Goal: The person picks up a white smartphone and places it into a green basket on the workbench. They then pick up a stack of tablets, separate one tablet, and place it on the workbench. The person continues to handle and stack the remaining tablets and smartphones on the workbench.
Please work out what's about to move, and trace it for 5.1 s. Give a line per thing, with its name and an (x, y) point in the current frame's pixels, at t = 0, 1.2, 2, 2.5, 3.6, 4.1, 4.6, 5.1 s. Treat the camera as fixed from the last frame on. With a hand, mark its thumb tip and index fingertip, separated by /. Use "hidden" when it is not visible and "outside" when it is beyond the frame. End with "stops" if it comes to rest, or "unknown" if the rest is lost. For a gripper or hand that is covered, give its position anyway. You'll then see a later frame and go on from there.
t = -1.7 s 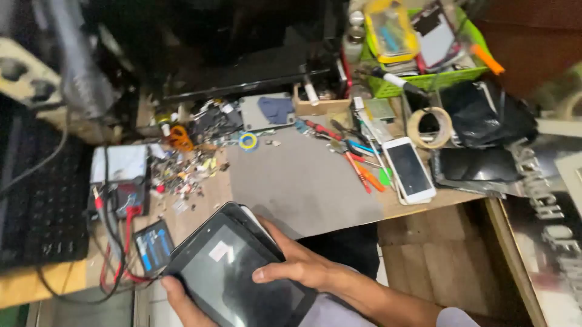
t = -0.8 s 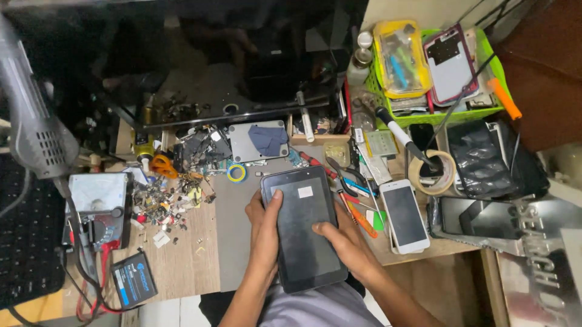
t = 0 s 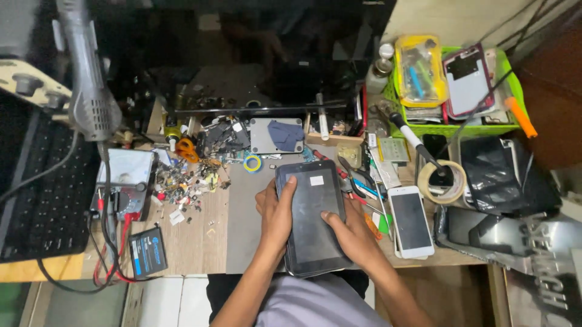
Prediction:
stack of black tablets: (314, 218) (303, 212) stops
stacked pair of white smartphones: (410, 222) (410, 222) (409, 221) (405, 218) (415, 223) (414, 219) (518, 208) (546, 171)
left hand: (291, 179)/(283, 175) (280, 225)/(272, 200) (277, 236)/(271, 209) (271, 226)/(270, 204) (272, 214)/(270, 196) (274, 217)/(272, 198) stops
right hand: (328, 213)/(326, 198) (321, 236)/(339, 210) (414, 243)/(427, 236) (395, 236)/(429, 232) (416, 248)/(427, 243) (411, 239)/(429, 234) (515, 221)/(533, 212) (543, 180)/(566, 171)

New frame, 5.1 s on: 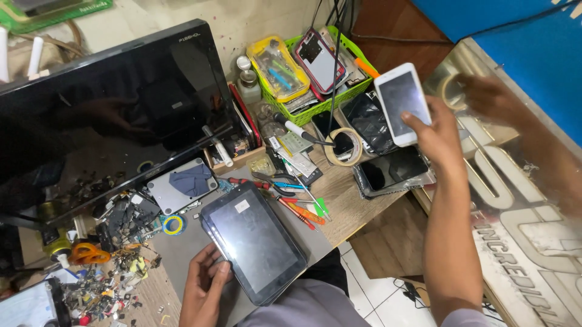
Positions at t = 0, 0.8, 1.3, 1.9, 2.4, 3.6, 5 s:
stack of black tablets: (252, 243) (255, 242) (255, 242) (256, 258) stops
stacked pair of white smartphones: (403, 104) (362, 78) (355, 47) (319, 137) (241, 217) (250, 216) (249, 223)
black smartphone with red edge: hidden hidden hidden hidden hidden (319, 47) (350, 57)
left hand: (222, 265)/(213, 245) (223, 262)/(213, 244) (221, 260)/(212, 245) (242, 223)/(250, 188) (233, 219)/(231, 194) (244, 216)/(246, 197) (239, 219)/(252, 210)
right hand: (403, 113)/(414, 99) (364, 85)/(368, 74) (355, 51)/(350, 52) (331, 160)/(335, 139) (319, 95)/(319, 70) (337, 60)/(340, 61) (374, 70)/(374, 68)

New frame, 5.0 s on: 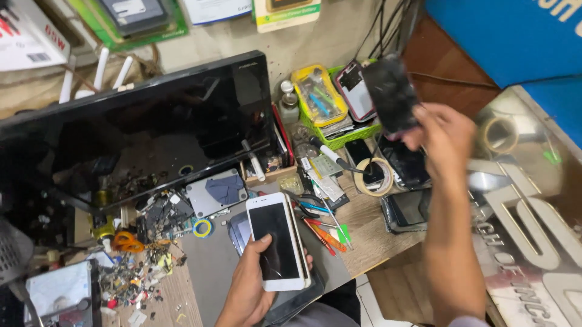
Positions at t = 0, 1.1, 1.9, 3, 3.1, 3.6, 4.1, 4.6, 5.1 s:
stacked pair of white smartphones: (276, 242) (268, 235) (238, 241) (245, 227) (247, 223) (271, 201) (276, 209) (296, 223) (303, 257)
black smartphone with red edge: (392, 94) (293, 220) (265, 233) (270, 218) (271, 215) (294, 198) (295, 201) (287, 230) (279, 260)
bunch of red, black and silver phones: (281, 134) (281, 134) (281, 134) (281, 123) (279, 124) (314, 183) (310, 196) (266, 189) (259, 264)
left hand: (267, 235)/(280, 229) (259, 225)/(275, 226) (222, 232)/(242, 219) (231, 215)/(254, 205) (233, 211)/(257, 201) (254, 189)/(286, 183) (264, 198)/(274, 180) (272, 218)/(255, 196) (280, 236)/(275, 201)
right hand: (415, 110)/(415, 107) (307, 262)/(304, 243) (270, 152)/(287, 143) (280, 145)/(297, 130) (284, 148)/(300, 132) (320, 211)/(338, 188) (322, 235)/(324, 199) (302, 219)/(293, 198) (305, 244)/(276, 241)

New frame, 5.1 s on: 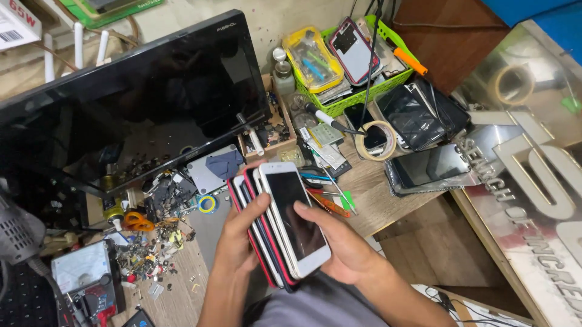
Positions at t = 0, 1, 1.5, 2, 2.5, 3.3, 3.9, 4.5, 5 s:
stacked pair of white smartphones: (294, 218) (270, 215) (221, 221) (245, 224) (243, 243) (188, 279) outside outside (205, 272)
black smartphone with red edge: (270, 223) (236, 208) (249, 205) (193, 200) (202, 233) (134, 262) (170, 321) (176, 312) (223, 245)
bunch of red, black and silver phones: (250, 227) (207, 222) (244, 215) (186, 188) (169, 222) (98, 280) outside (167, 311) (223, 242)
left hand: (267, 198)/(263, 166) (248, 221)/(227, 201) (203, 214)/(207, 200) (238, 225)/(203, 201) (236, 236)/(127, 260) (165, 275)/(121, 275) outside/(138, 326) (148, 321)/(156, 302) (198, 248)/(194, 232)
right hand: (295, 206)/(268, 206) (284, 217)/(273, 197) (309, 198)/(257, 198) (313, 186)/(277, 191) (280, 202)/(258, 208) (232, 237)/(211, 246) (198, 323)/(192, 315) outside/(189, 290) (221, 289)/(217, 232)

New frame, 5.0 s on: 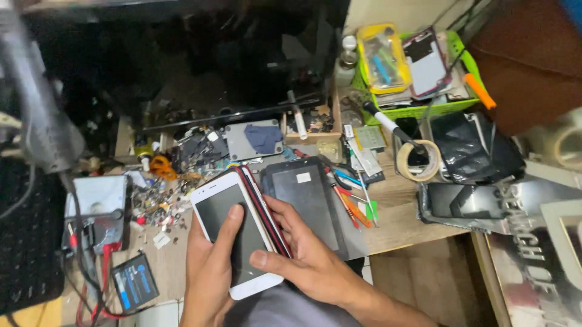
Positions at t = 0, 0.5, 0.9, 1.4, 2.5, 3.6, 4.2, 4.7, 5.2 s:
stacked pair of white smartphones: (236, 234) (354, 223) (378, 226) (364, 218) (360, 227) (332, 247) (327, 245) (342, 235) (340, 211)
black smartphone with red edge: (259, 213) (341, 222) (402, 229) (386, 216) (386, 229) (358, 248) (354, 243) (366, 238) (363, 215)
bunch of red, black and silver phones: (270, 211) (348, 225) (409, 235) (393, 220) (393, 233) (368, 251) (364, 246) (375, 240) (372, 217)
stack of pink-rimmed phone covers: (425, 62) (425, 62) (425, 62) (425, 62) (483, 112) (426, 250) (452, 241) (522, 104) (505, 42)
left hand: (235, 208)/(229, 191) (366, 197)/(337, 170) (400, 194)/(371, 177) (382, 181)/(357, 172) (372, 194)/(358, 188) (342, 217)/(339, 204) (342, 206)/(338, 197) (352, 194)/(345, 188) (353, 178)/(343, 176)
right hand: (256, 256)/(256, 199) (371, 232)/(362, 187) (457, 168)/(455, 139) (445, 66)/(447, 59) (494, 152)/(489, 139) (430, 286)/(424, 257) (452, 272)/(444, 244) (481, 159)/(472, 141) (457, 96)/(449, 82)

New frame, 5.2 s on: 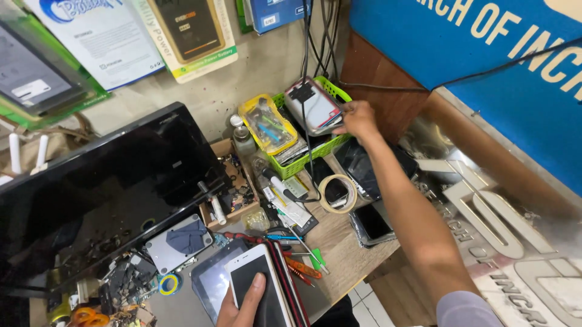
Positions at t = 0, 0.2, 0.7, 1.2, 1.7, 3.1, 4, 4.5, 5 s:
stacked pair of white smartphones: (260, 291) (260, 282) (270, 273) (279, 275) (274, 272) (308, 83) (313, 95) (320, 92) (373, 134)
black smartphone with red edge: (284, 283) (284, 277) (293, 267) (300, 267) (297, 264) (315, 114) (322, 121) (328, 120) (356, 138)
bunch of red, black and silver phones: (293, 282) (294, 276) (301, 268) (308, 266) (304, 263) (316, 121) (317, 127) (314, 123) (343, 139)
left hand: (257, 256)/(257, 251) (265, 255)/(263, 253) (275, 254)/(270, 255) (277, 245)/(273, 245) (271, 231)/(274, 231) (315, 64)/(288, 77) (311, 78)/(276, 92) (318, 77)/(312, 79) (276, 116)/(272, 114)
right hand: (346, 125)/(336, 115) (340, 125)/(330, 116) (342, 126)/(330, 113) (343, 123)/(327, 112) (312, 125)/(304, 122) (310, 80)/(302, 91) (316, 103)/(314, 88) (321, 90)/(316, 100) (365, 124)/(354, 124)

